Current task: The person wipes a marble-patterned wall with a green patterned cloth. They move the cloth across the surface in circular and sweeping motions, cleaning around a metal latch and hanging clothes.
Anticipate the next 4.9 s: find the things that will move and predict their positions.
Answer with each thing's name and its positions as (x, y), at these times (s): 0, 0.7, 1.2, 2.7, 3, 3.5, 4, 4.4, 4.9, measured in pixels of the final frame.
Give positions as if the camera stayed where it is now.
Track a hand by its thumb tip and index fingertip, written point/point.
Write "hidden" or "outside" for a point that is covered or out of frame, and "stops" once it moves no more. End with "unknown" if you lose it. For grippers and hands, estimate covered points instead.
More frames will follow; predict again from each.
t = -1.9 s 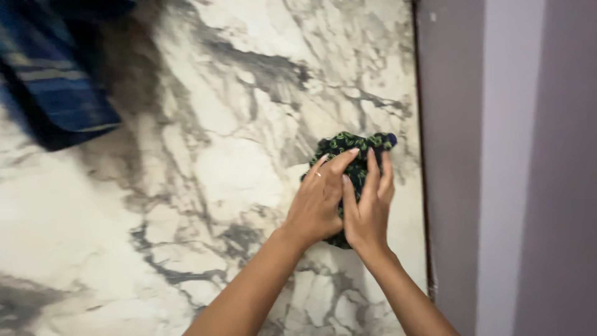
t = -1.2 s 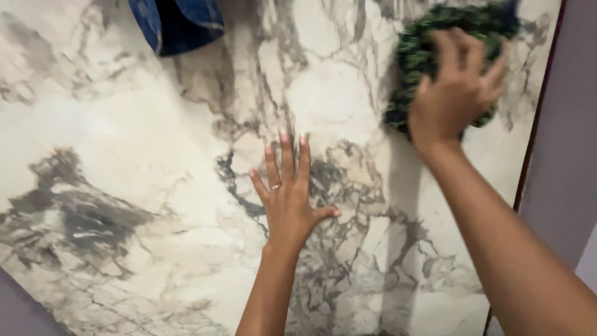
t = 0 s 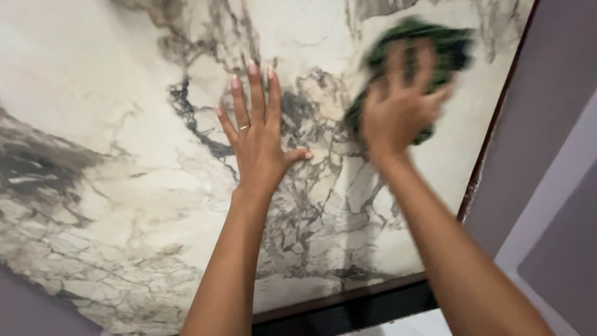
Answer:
green patterned cloth: (407, 79) (374, 98) (458, 89) (439, 94) (405, 92) (463, 101) (364, 121) (423, 102) (462, 97)
right hand: (379, 81)/(397, 37) (333, 111)/(348, 72) (440, 74)/(467, 46) (421, 84)/(439, 49) (376, 85)/(403, 48) (452, 75)/(481, 53) (343, 138)/(336, 108) (402, 86)/(433, 53) (444, 78)/(474, 54)

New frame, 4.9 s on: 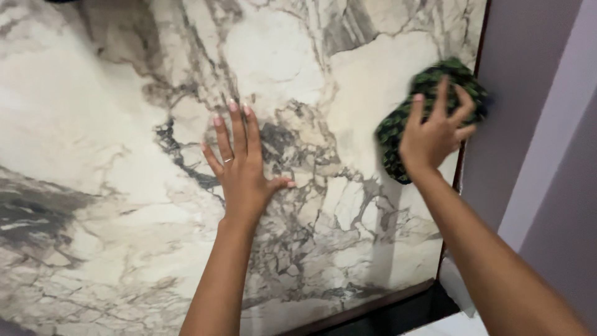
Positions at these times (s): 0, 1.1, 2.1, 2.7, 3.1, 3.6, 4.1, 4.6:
green patterned cloth: (429, 117) (321, 170) (311, 131) (384, 110) (328, 159) (350, 187) (352, 177) (357, 128)
left hand: (295, 189)/(248, 113) (287, 157)/(294, 102) (284, 193)/(242, 109) (289, 199)/(247, 113) (285, 194)/(246, 113) (288, 197)/(250, 115) (281, 200)/(248, 117) (286, 198)/(249, 118)
right hand: (410, 100)/(434, 78) (274, 155)/(285, 142) (318, 147)/(291, 108) (381, 128)/(366, 100) (324, 159)/(296, 146) (329, 184)/(314, 181) (328, 182)/(315, 177) (346, 131)/(335, 116)

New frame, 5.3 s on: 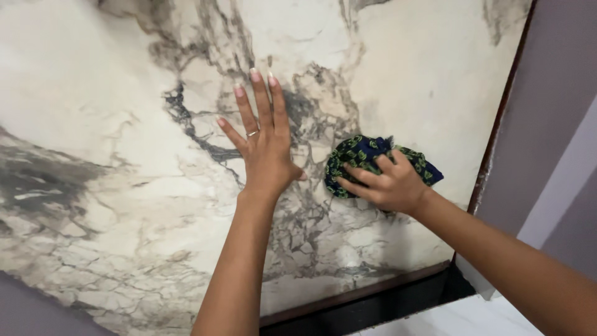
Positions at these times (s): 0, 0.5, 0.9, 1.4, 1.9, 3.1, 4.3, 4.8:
green patterned cloth: (378, 170) (370, 172) (420, 102) (466, 99) (487, 102) (442, 162) (402, 164) (425, 186)
left hand: (306, 172)/(272, 81) (306, 173)/(274, 80) (295, 158)/(291, 77) (343, 189)/(331, 108) (353, 188)/(329, 108) (342, 192)/(338, 114) (328, 190)/(342, 120) (333, 195)/(345, 123)
right hand: (353, 175)/(337, 173) (344, 177)/(330, 174) (406, 111)/(399, 93) (456, 115)/(458, 83) (474, 114)/(479, 84) (427, 159)/(440, 134) (377, 162)/(361, 160) (407, 184)/(380, 186)

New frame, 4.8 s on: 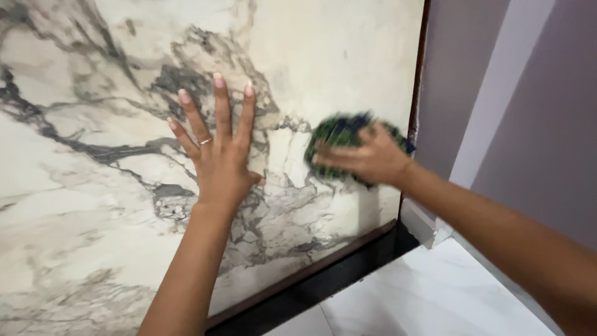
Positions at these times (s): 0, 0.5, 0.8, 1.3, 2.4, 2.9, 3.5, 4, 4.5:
green patterned cloth: (356, 149) (369, 157) (384, 131) (372, 147) (320, 210) (309, 225) (308, 226) (316, 233) (289, 231)
left hand: (259, 179)/(251, 91) (290, 174)/(285, 124) (290, 181)/(297, 156) (276, 169)/(287, 148) (271, 172)/(289, 154) (288, 221)/(298, 195) (281, 218)/(298, 194) (290, 219)/(311, 191) (284, 245)/(284, 213)
right hand: (339, 150)/(310, 159) (363, 165)/(354, 130) (371, 127)/(394, 99) (359, 144)/(384, 122) (312, 218)/(296, 208) (333, 204)/(355, 213) (333, 208)/(347, 215) (339, 217)/(340, 215) (312, 217)/(309, 215)

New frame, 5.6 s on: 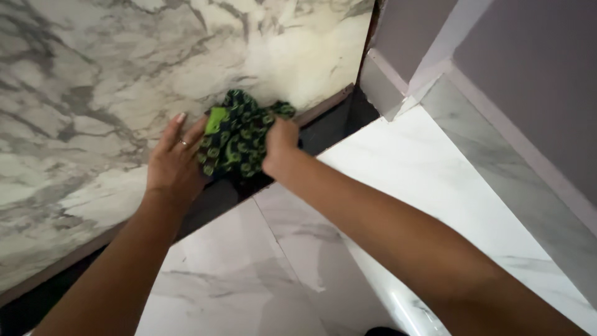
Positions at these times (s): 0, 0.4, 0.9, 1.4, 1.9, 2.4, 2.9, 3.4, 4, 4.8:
green patterned cloth: (241, 136) (305, 93) (304, 88) (244, 121) (236, 122) (174, 37) outside outside outside outside
left hand: (200, 165)/(207, 136) (205, 157)/(232, 125) (197, 158)/(228, 127) (199, 171)/(210, 139) (197, 176)/(206, 150) outside/(49, 244) outside outside outside outside
right hand: (272, 113)/(264, 110) (338, 70)/(329, 65) (347, 57)/(331, 52) (276, 95)/(253, 94) (263, 99)/(236, 95) (191, 79)/(143, 62) outside outside outside outside

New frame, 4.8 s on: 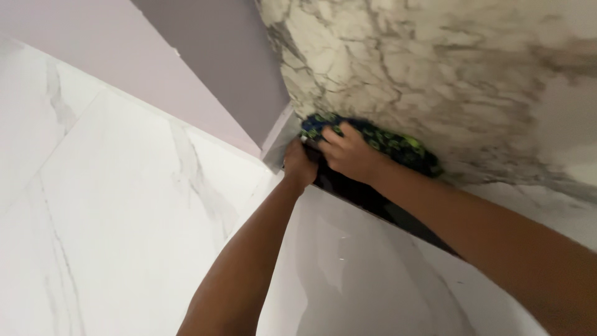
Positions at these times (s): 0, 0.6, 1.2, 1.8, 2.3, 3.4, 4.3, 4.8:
green patterned cloth: (369, 143) (373, 149) (420, 161) outside (482, 101) (331, 129) outside hidden
left hand: (316, 160)/(302, 137) (306, 159)/(299, 131) (308, 161)/(313, 131) (390, 146)/(395, 132) (359, 162)/(344, 104) (315, 108)/(305, 108) unknown
right hand: (331, 160)/(334, 153) (336, 169)/(340, 164) (391, 180)/(396, 176) (595, 223)/(585, 215) (419, 121)/(395, 114) (401, 60)/(390, 44) unknown

